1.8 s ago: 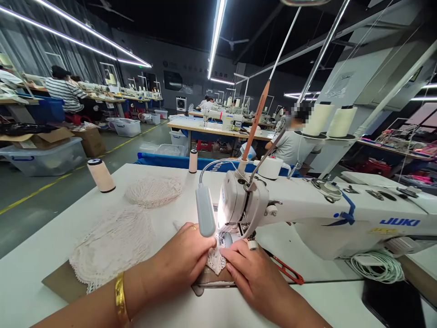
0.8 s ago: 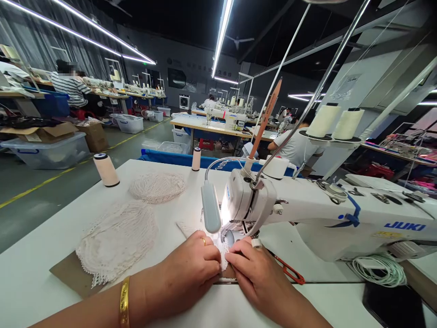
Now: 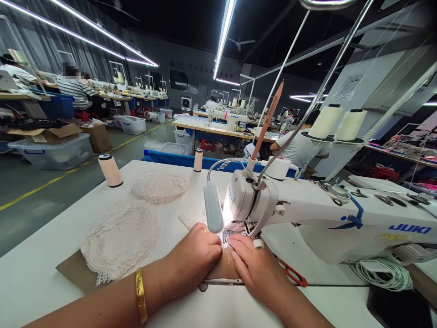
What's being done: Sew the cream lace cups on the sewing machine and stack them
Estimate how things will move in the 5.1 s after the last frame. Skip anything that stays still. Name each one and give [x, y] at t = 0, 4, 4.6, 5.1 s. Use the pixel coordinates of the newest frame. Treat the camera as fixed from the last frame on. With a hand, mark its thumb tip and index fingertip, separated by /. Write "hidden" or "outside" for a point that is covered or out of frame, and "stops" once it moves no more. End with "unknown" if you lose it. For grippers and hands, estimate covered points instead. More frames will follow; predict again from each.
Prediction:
cream lace cup: hidden [131, 255] [216, 302] [216, 306]
left hand: [216, 249]/[217, 262] [131, 258]/[132, 257] [226, 282]/[213, 267] [228, 270]/[230, 279]
right hand: [238, 250]/[226, 243] [230, 267]/[219, 256] [221, 276]/[226, 283] [228, 268]/[229, 274]

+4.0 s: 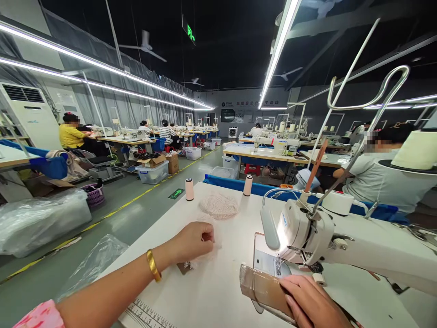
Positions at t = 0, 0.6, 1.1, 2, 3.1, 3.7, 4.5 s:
cream lace cup: [209, 246] [275, 314] [275, 319] [278, 324] [277, 323] [279, 316] [280, 309]
left hand: [209, 248]/[209, 248] [284, 299]/[269, 282] [286, 290]/[288, 302] [277, 288]/[283, 297] [273, 277]/[275, 289] [273, 277]/[279, 285] [273, 282]/[275, 286]
right hand: [288, 296]/[274, 279] [279, 289]/[283, 304] [285, 288]/[287, 297] [297, 298]/[292, 302] [286, 277]/[286, 282] [296, 281]/[281, 275] [299, 283]/[286, 275]

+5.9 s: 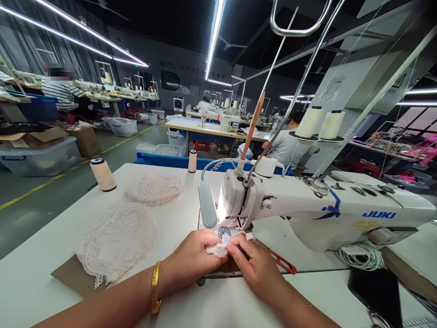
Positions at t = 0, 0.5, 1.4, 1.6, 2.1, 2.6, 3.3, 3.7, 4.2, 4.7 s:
cream lace cup: [218, 250] [223, 250] [223, 242] [222, 246] [223, 242] [223, 240] [218, 238] [212, 238] [217, 271] [224, 273]
left hand: [226, 256]/[221, 264] [225, 267]/[220, 280] [222, 249]/[217, 265] [215, 262]/[213, 278] [213, 247]/[215, 260] [211, 247]/[216, 259] [213, 238]/[208, 253] [210, 243]/[207, 237] [209, 250]/[207, 262] [218, 259]/[215, 271]
right hand: [231, 243]/[231, 256] [225, 264]/[236, 277] [234, 251]/[226, 260] [235, 266]/[224, 274] [238, 255]/[224, 259] [239, 255]/[224, 258] [237, 249]/[222, 245] [237, 248]/[221, 240] [236, 257]/[228, 267] [237, 259]/[225, 269]

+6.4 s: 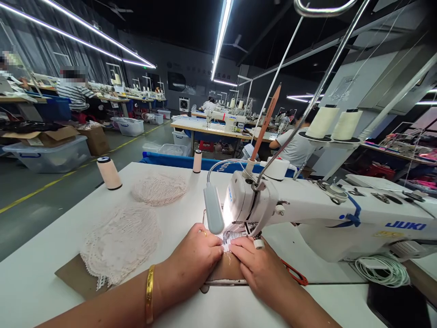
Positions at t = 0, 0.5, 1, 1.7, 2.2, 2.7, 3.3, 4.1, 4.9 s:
cream lace cup: [227, 241] [222, 240] [197, 270] [200, 281] [207, 285] [211, 286] [213, 285] [217, 278] [218, 267]
left hand: [216, 251]/[218, 261] [216, 244]/[222, 239] [203, 245]/[207, 247] [212, 256]/[218, 243] [219, 259]/[219, 265] [225, 259]/[232, 257] [223, 250]/[213, 260] [218, 251]/[216, 267] [219, 246]/[219, 258]
right hand: [248, 259]/[229, 253] [247, 254]/[229, 244] [216, 278]/[202, 265] [234, 264]/[229, 277] [227, 258]/[227, 257] [230, 256]/[231, 265] [231, 250]/[235, 262] [234, 256]/[225, 264] [239, 252]/[226, 252]

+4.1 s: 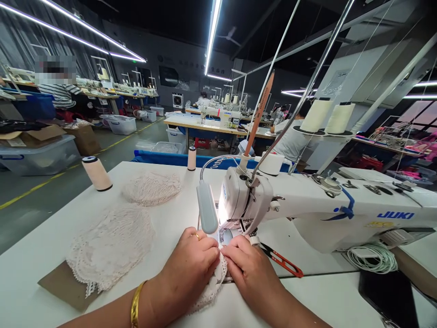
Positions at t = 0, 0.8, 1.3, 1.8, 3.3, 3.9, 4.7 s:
cream lace cup: [214, 277] [215, 266] [216, 259] [216, 243] [216, 244] [217, 247] [214, 244]
left hand: [214, 250]/[212, 266] [215, 244]/[216, 257] [217, 271]/[213, 268] unknown
right hand: [231, 254]/[222, 262] [235, 249]/[223, 250] [233, 253]/[222, 250] [226, 244]/[227, 254] [226, 242]/[225, 252] [233, 260]/[228, 271] [236, 259]/[229, 269]

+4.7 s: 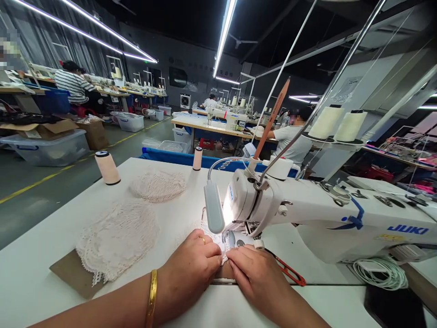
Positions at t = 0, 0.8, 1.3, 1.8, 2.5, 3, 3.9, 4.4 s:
cream lace cup: [217, 244] [219, 237] [214, 273] [237, 257] [230, 248] [228, 245] [218, 240] [209, 214]
left hand: [217, 258]/[217, 274] [218, 242]/[213, 257] [211, 237]/[200, 253] [217, 264]/[217, 272] [219, 257]/[217, 273] [216, 261]/[218, 272] [219, 220]/[216, 228] [222, 197]/[220, 194]
right hand: [238, 261]/[230, 270] [236, 250]/[227, 250] [239, 251]/[236, 257] [256, 248]/[246, 254] [245, 265]/[235, 274] [243, 267]/[230, 273] [239, 250]/[224, 240] [238, 254]/[224, 243]

